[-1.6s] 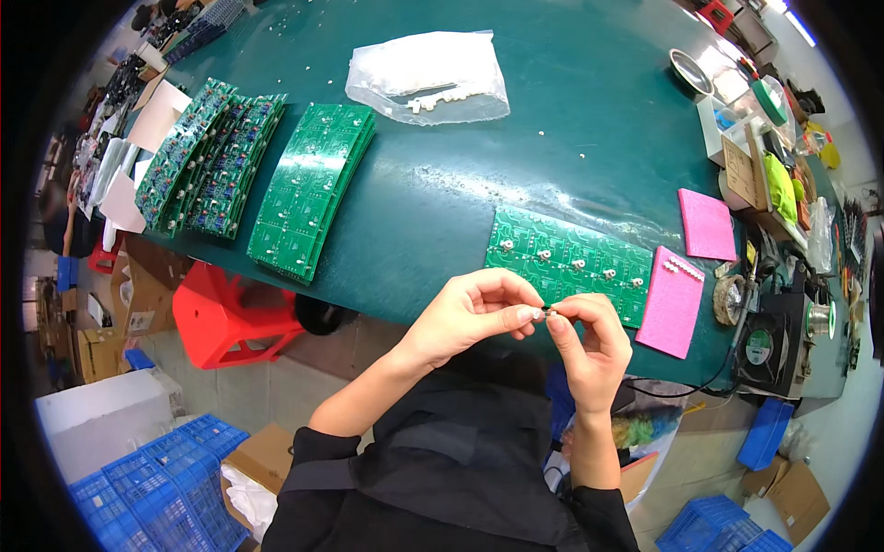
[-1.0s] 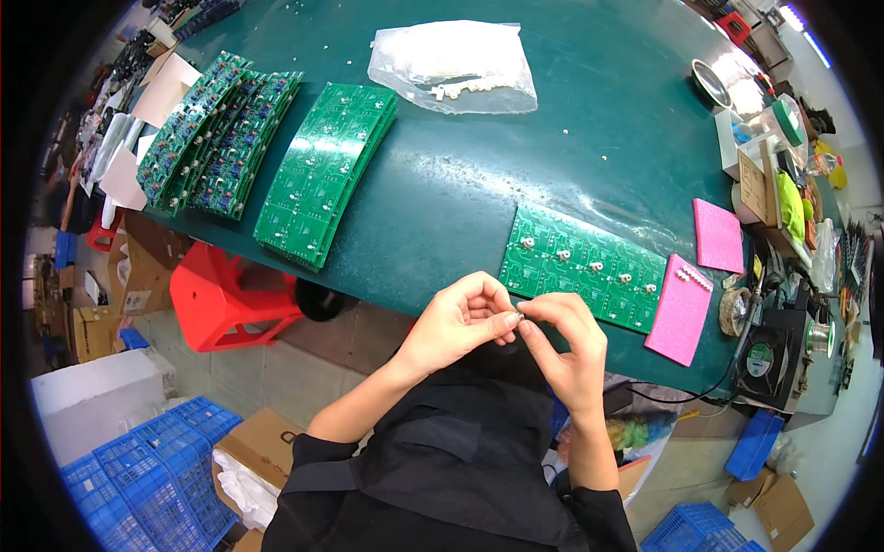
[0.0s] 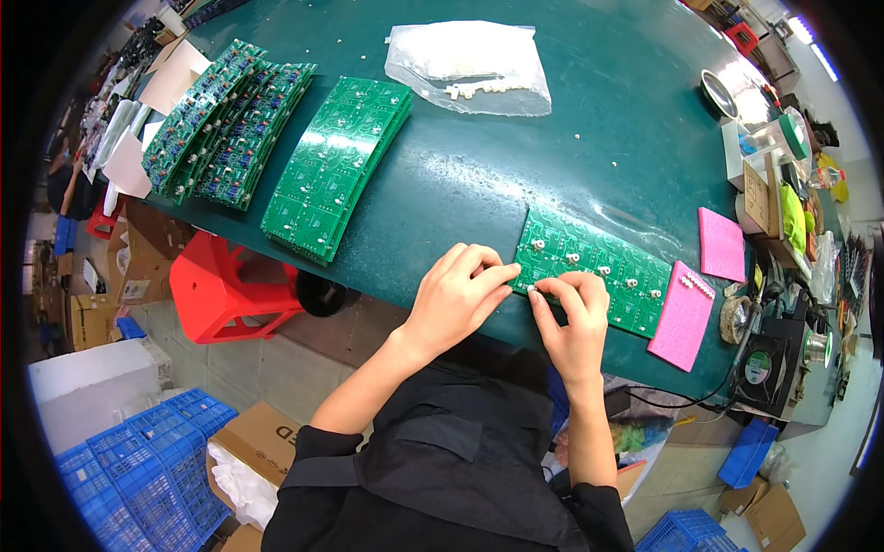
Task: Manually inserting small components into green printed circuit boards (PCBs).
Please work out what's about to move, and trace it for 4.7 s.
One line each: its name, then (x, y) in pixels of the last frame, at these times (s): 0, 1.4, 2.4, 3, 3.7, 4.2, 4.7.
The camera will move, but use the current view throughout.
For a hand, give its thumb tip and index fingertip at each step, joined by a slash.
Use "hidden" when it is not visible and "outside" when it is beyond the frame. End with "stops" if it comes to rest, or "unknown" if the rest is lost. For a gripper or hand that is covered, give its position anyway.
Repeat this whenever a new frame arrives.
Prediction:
small metal component with leads: hidden (687, 279) (609, 324) (587, 328) (581, 300) stops
left hand: (506, 290)/(513, 269) (483, 109)/(483, 99) (578, 313)/(586, 296) (574, 327)/(575, 315) (524, 295)/(533, 264) unknown

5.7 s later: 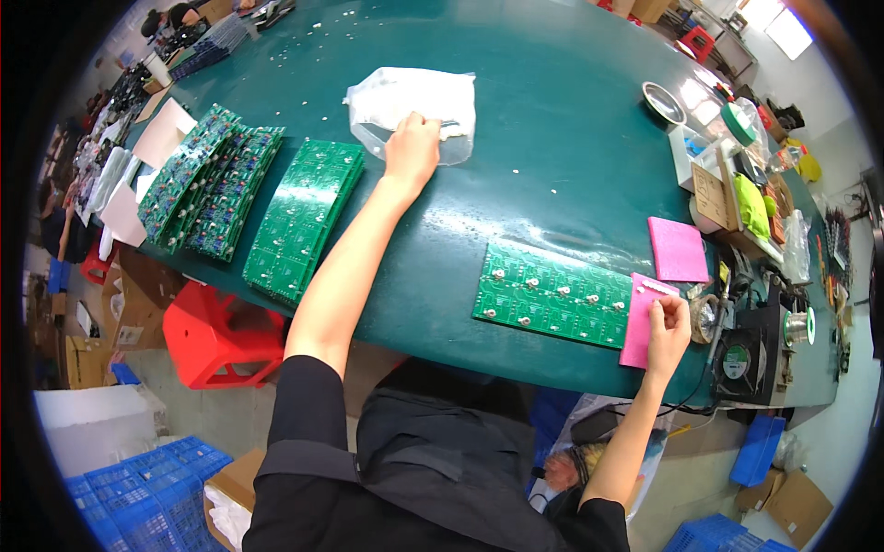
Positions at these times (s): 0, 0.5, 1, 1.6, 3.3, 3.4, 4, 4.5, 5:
small metal component with leads: (656, 301) (599, 339) (558, 355) (567, 334) (555, 327) stops
small metal component with leads: hidden hidden hidden hidden hidden hidden (656, 292) (584, 349) (568, 361)
small white plastic spacer: hidden (510, 261) (546, 353) (566, 335) (553, 328) hidden hidden hidden hidden
small white plastic spacer: hidden hidden hidden hidden hidden hidden hidden (554, 329) (558, 359)
left hand: (437, 133)/(436, 130) (504, 256)/(499, 250) (538, 355)/(543, 344) (524, 356)/(522, 344) (492, 331)/(493, 325) (476, 320)/(477, 314) (427, 146)/(427, 139) (546, 329)/(551, 314) (551, 359)/(557, 351)
right hand: (657, 304)/(660, 304) (599, 345)/(606, 331) (553, 359)/(565, 349) (571, 339)/(578, 335) (562, 334)/(570, 323) (595, 319)/(603, 304) (657, 299)/(661, 294) (587, 349)/(592, 339) (569, 362)/(579, 353)

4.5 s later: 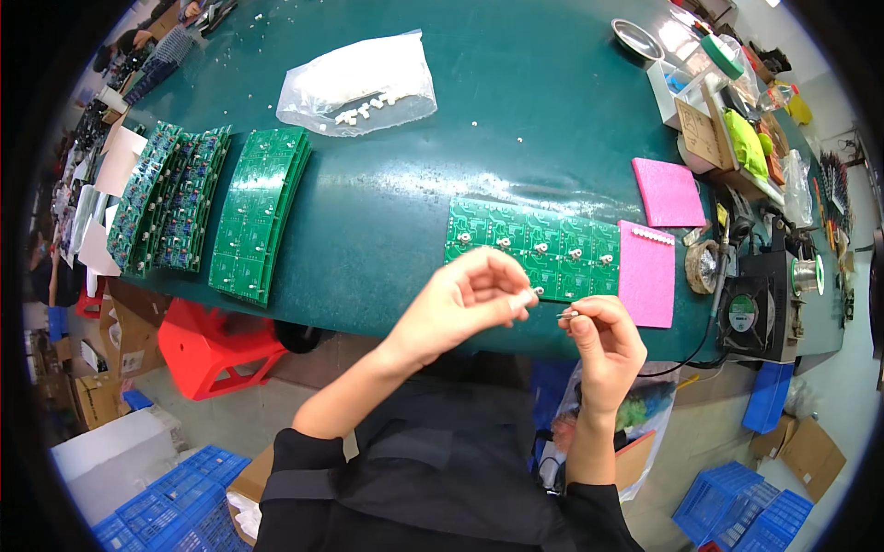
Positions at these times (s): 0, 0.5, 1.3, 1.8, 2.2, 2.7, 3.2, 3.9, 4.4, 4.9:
small metal component with leads: (569, 315) (552, 331) (581, 295) (576, 299) stops
small metal component with leads: hidden hidden hidden hidden hidden hidden (646, 275) (559, 313) (557, 327) (559, 336)
small white plastic spacer: (529, 297) (537, 330) (579, 297) (575, 300) (568, 293) hidden hidden hidden hidden hidden
small white plastic spacer: hidden hidden hidden hidden hidden hidden hidden (537, 319) (545, 331) (556, 338)
left hand: (519, 298)/(524, 280) (529, 331)/(536, 321) (498, 318)/(502, 309) unknown
right hand: (571, 315)/(576, 304) (550, 332)/(562, 321) (584, 300)/(592, 293) (580, 303)/(588, 295) (577, 299)/(586, 286) (640, 236)/(643, 226) (652, 275)/(649, 270) (556, 318)/(566, 304) (555, 330)/(569, 320) (566, 337)/(577, 327)

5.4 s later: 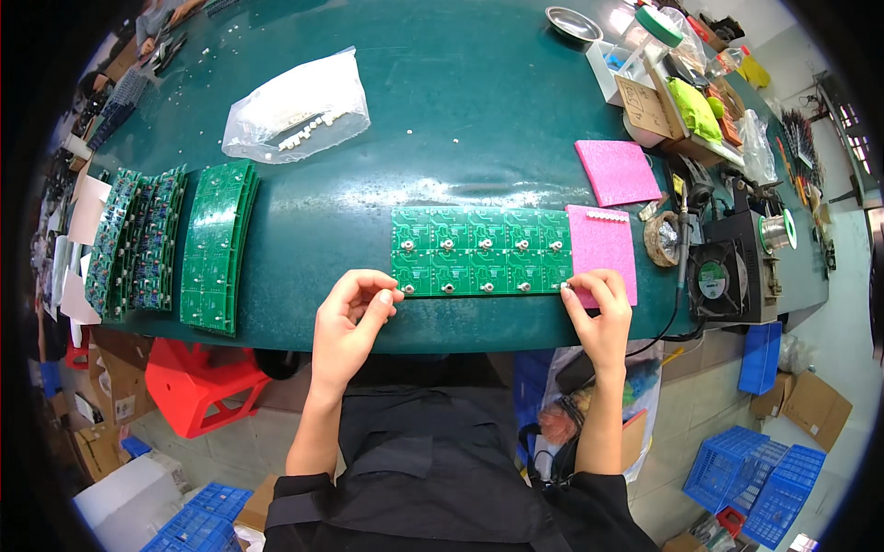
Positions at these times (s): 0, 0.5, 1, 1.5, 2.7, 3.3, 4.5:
green circuit board panel: (481, 251) (481, 251) (481, 251) (484, 249) (467, 169) (477, 92) (483, 91)
green circuit board panel: (215, 244) (215, 244) (215, 244) (215, 244) (215, 244) (215, 244) (377, 252)
pink foam pad with components: (602, 255) (602, 255) (602, 255) (602, 255) (602, 255) (602, 255) (554, 215)
small metal component with leads: (409, 288) (409, 288) (409, 288) (408, 286) (395, 200) hidden (420, 101)
small metal component with leads: (447, 288) (447, 288) (447, 288) (448, 284) (432, 200) (451, 107) (453, 103)
small metal component with leads: (488, 287) (488, 287) (488, 287) (486, 285) (470, 201) (481, 110) (485, 106)
small metal component with leads: (524, 287) (524, 287) (524, 287) (523, 285) (505, 203) (511, 113) (516, 110)
small metal component with leads: (565, 286) (564, 286) (562, 287) (559, 285) (540, 204) (538, 118) (544, 116)
left hand: (389, 293)/(391, 285) (380, 290)/(383, 283) (372, 293)/(375, 283) (396, 282)/(385, 252) (385, 182)/(375, 165) (432, 112)/(417, 94) (368, 328)/(383, 267)
right hand: (568, 292)/(577, 283) (568, 292)/(576, 286) (566, 293)/(574, 285) (585, 281)/(589, 259) (560, 201)/(556, 177) (547, 128)/(548, 105) (550, 272)/(534, 242)

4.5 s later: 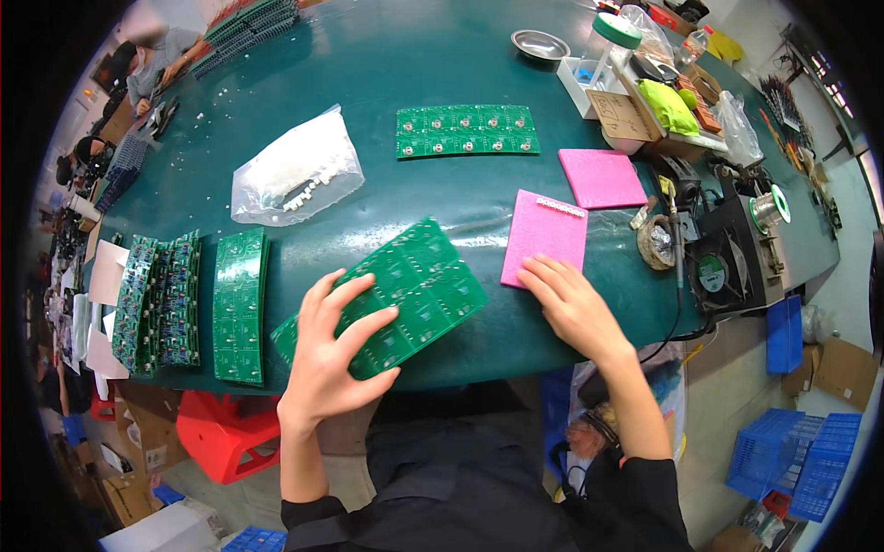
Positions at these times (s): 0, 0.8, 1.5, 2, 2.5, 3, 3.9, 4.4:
green circuit board panel: (384, 301) (437, 299) (443, 299) (443, 299) (443, 299) (450, 299) (481, 298) (481, 299)
pink foam pad with components: (544, 243) (556, 281) (566, 276) stops
small metal component with leads: hidden hidden (580, 237) (454, 316) (420, 336) (402, 304) (424, 306) (421, 309)
small white plastic spacer: hidden hidden hidden (445, 327) (430, 335) (414, 303) (435, 305) (431, 308)
left hand: (385, 369)/(391, 313) (442, 341)/(465, 299) (317, 193)/(316, 188) (438, 331)/(442, 316) (421, 335)/(424, 318) (378, 326)/(366, 303) (413, 332)/(409, 309) (408, 332)/(406, 312)
right hand: (550, 296)/(531, 271) (573, 246)/(566, 226) (581, 238)/(585, 230) (473, 320)/(472, 304) (441, 337)/(441, 324) (421, 307)/(425, 297) (441, 306)/(445, 298) (439, 307)/(442, 298)

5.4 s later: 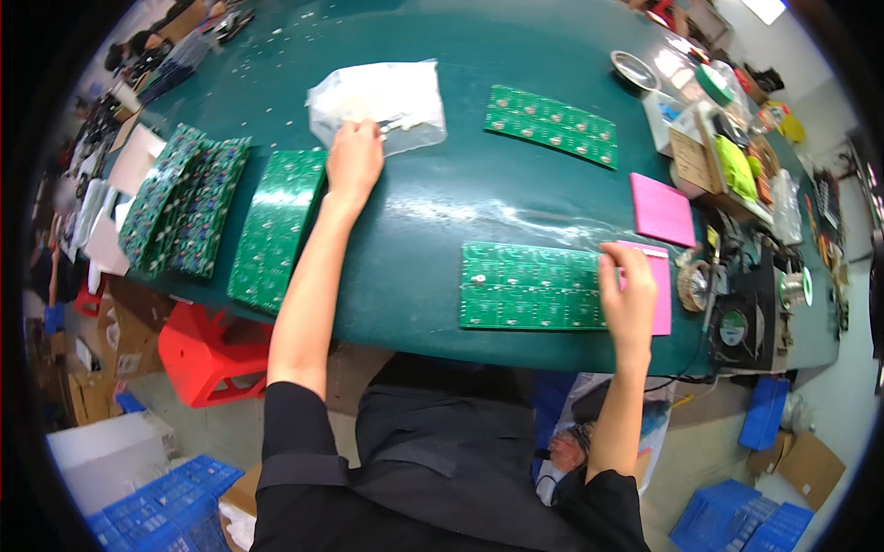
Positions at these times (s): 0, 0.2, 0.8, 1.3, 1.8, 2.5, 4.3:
small metal component with leads: hidden (644, 254) (575, 302) (526, 315) (522, 279) (521, 283) (508, 282)
small white plastic spacer: hidden hidden (515, 301) (522, 316) (520, 281) (519, 284) hidden
left hand: (378, 136)/(374, 131) (384, 134)/(377, 131) (508, 304)/(511, 293) (513, 318)/(515, 309) (475, 292)/(472, 284) (449, 283)/(451, 281) (399, 197)/(404, 196)
right hand: (605, 260)/(608, 248) (649, 264)/(648, 252) (574, 305)/(578, 296) (526, 321)/(537, 309) (528, 284)/(532, 276) (527, 285)/(532, 278) (621, 261)/(624, 249)

